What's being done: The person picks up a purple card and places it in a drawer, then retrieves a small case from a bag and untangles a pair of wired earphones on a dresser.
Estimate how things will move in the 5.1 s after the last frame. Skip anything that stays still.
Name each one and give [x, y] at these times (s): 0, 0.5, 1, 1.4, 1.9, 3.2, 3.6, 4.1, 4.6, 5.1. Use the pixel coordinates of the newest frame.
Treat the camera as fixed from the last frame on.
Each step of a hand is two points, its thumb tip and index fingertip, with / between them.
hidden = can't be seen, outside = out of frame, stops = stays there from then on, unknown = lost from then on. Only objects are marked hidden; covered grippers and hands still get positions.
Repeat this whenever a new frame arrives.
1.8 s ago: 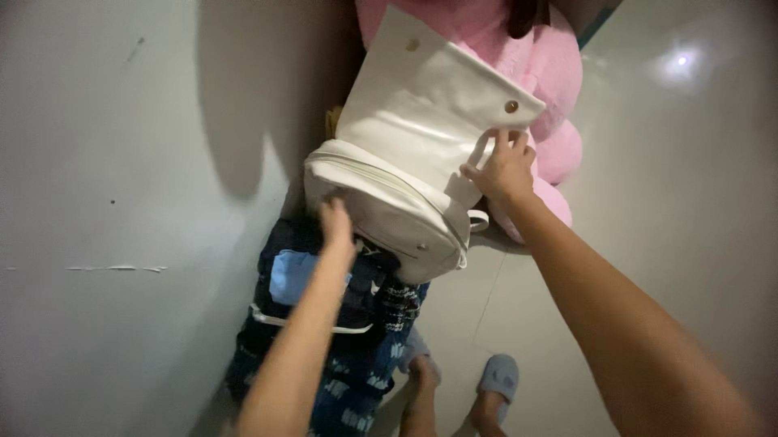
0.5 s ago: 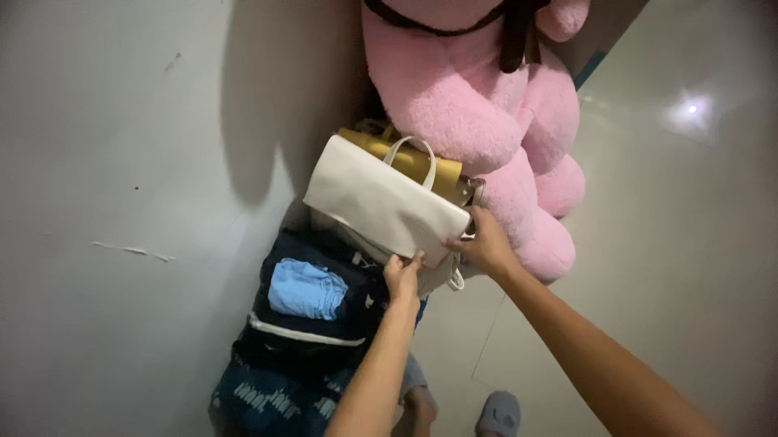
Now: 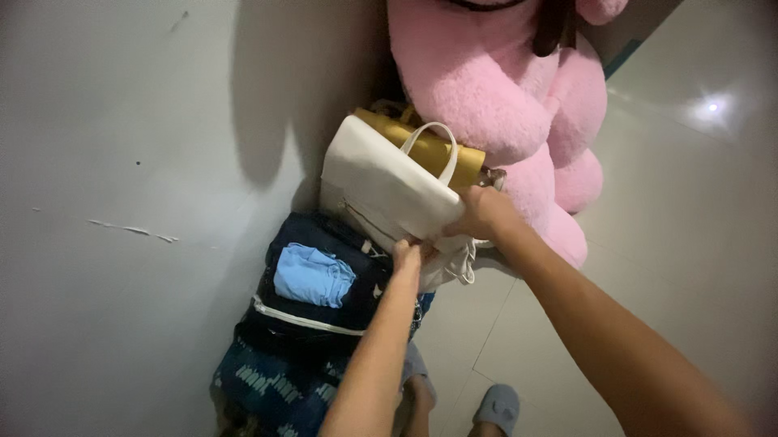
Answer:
cream backpack with flap: [391, 198] [417, 207] [435, 213] [427, 210] [391, 202] stops
left hand: [427, 239]/[428, 235] [433, 227]/[425, 215] [393, 172]/[356, 159] [594, 326]/[553, 177] outside unknown
right hand: [445, 237]/[457, 205] [474, 240]/[482, 207] [482, 248]/[489, 213] [501, 261]/[513, 231] [764, 205]/outside outside outside unknown

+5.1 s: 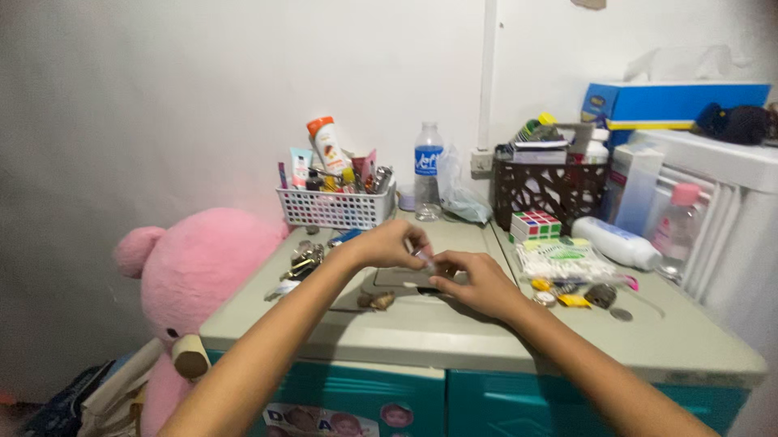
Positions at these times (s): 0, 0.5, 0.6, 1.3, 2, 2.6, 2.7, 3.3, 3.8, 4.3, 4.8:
small glass perfume bottle: [422, 257] [438, 213] [432, 203] [435, 224] hidden hidden hidden [406, 216] stops
white wired earphones: [391, 247] [391, 247] [391, 247] [389, 259] [396, 249] [401, 252] [390, 251] [389, 250] [415, 175] [452, 269] [441, 276]
left hand: [421, 267]/[425, 257] [432, 212]/[439, 200] [422, 200]/[431, 190] [391, 221]/[387, 220] [392, 208]/[395, 206] [389, 212]/[382, 219] [373, 198]/[357, 209] [374, 220]/[375, 218] [333, 171]/[338, 175] [367, 245]/[376, 210] [402, 212]/[404, 211]
right hand: [435, 283]/[433, 266] [433, 232]/[435, 199] [425, 218]/[431, 193] [428, 217]/[438, 196] [402, 227]/[408, 232] [399, 217]/[398, 210] [398, 234]/[396, 230] [419, 198]/[419, 217] [497, 157]/[499, 175] [463, 184]/[454, 184] [456, 178]/[448, 183]

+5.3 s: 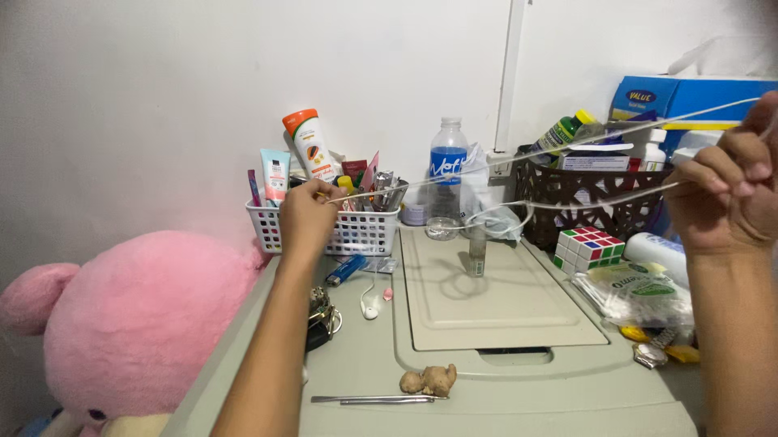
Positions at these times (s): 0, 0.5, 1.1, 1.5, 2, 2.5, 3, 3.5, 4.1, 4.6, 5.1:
white wired earphones: [511, 188] [488, 283] [466, 198] [426, 222] [393, 229] [450, 236] [438, 260] [393, 268] [445, 219] [434, 259] [436, 279]
left hand: [345, 191]/[339, 196] [375, 272]/[377, 246] [418, 212]/[421, 219] [399, 169]/[397, 183] [348, 144]/[346, 135] [294, 201]/[299, 182] [305, 208]/[324, 168] [432, 192]/[446, 198] [419, 251]/[417, 233] [400, 177]/[389, 150] [389, 177]/[395, 184]
right hand: outside/[764, 133] [658, 136]/[617, 166] [567, 171]/[546, 182] [549, 196]/[526, 202] [408, 242]/[401, 267] [483, 172]/[458, 187] [444, 187]/[434, 208] [403, 123]/[394, 142] [494, 79]/[477, 96] [400, 175]/[394, 194] [384, 212]/[388, 229]

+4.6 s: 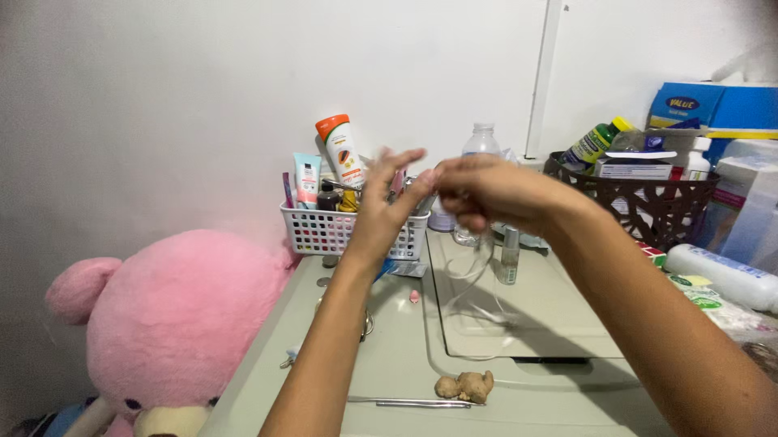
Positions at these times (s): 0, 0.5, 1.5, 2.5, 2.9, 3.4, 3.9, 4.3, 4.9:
white wired earphones: [468, 261] [468, 281] [415, 258] [371, 269] [369, 269] [389, 272] [431, 247] [462, 188] [479, 156]
left hand: [437, 179]/[424, 153] [423, 179]/[427, 187] [331, 213]/[319, 232] [310, 177]/[309, 214] [324, 173]/[320, 208] [374, 192]/[380, 194] [406, 205]/[413, 193] [403, 201]/[409, 198] [390, 226]/[399, 232]
right hand: [436, 177]/[428, 196] [418, 214]/[421, 230] [476, 273]/[473, 281] [402, 300]/[405, 303] [390, 295]/[391, 305] [375, 310]/[381, 279] [422, 236]/[409, 229] [482, 150]/[477, 184] [555, 111]/[538, 137]

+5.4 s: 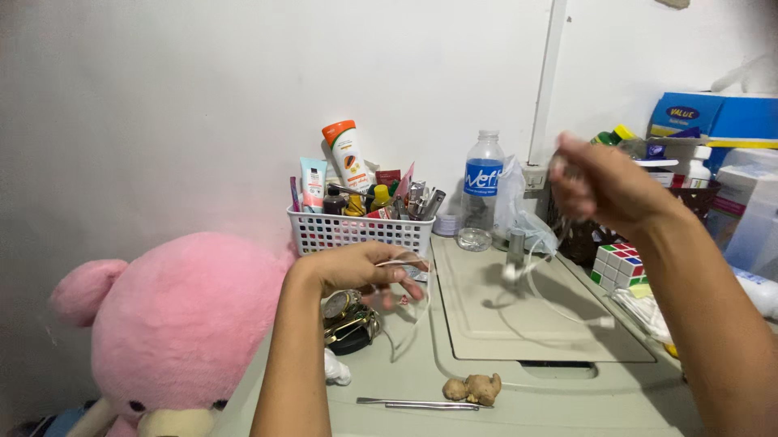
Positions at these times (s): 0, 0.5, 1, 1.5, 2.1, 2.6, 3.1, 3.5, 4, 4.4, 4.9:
white wired earphones: [498, 267] [440, 282] [465, 251] [484, 240] [519, 78] [501, 38] [523, 62] [537, 148] [532, 165] [521, 158] [449, 100]
left hand: [403, 275]/[426, 269] [411, 247]/[416, 271] [356, 209]/[372, 236] [468, 186]/[478, 172] [374, 4]/[377, 20] unknown
right hand: [554, 146]/[555, 181] [465, 233]/[489, 236] [469, 196]/[461, 214] [479, 125]/[487, 82] [596, 104]/[578, 125] [611, 166]/[612, 196] [615, 229]/[602, 251] [571, 99]/[562, 114] [541, 111]/[521, 115] [538, 152]/[528, 168] [527, 223]/[503, 240]

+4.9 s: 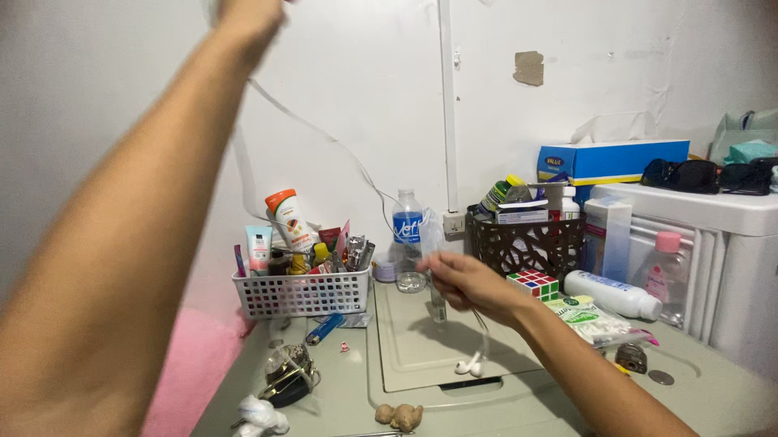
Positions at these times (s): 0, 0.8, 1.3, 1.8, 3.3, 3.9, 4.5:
white wired earphones: [359, 170] [341, 180] [346, 215] [402, 208] [495, 199] [512, 207] [596, 244]
left hand: [291, 36]/[300, 21] outside/[309, 26] outside/[320, 18] [180, 142]/[196, 218] [467, 141]/[482, 150] [450, 151]/[459, 166] [567, 282]/[562, 280]
right hand: [433, 258]/[419, 274] [407, 231]/[414, 243] [331, 357]/[322, 360] [515, 199]/[508, 215] [487, 226]/[492, 194] [548, 226]/[539, 246] [621, 180]/[595, 192]

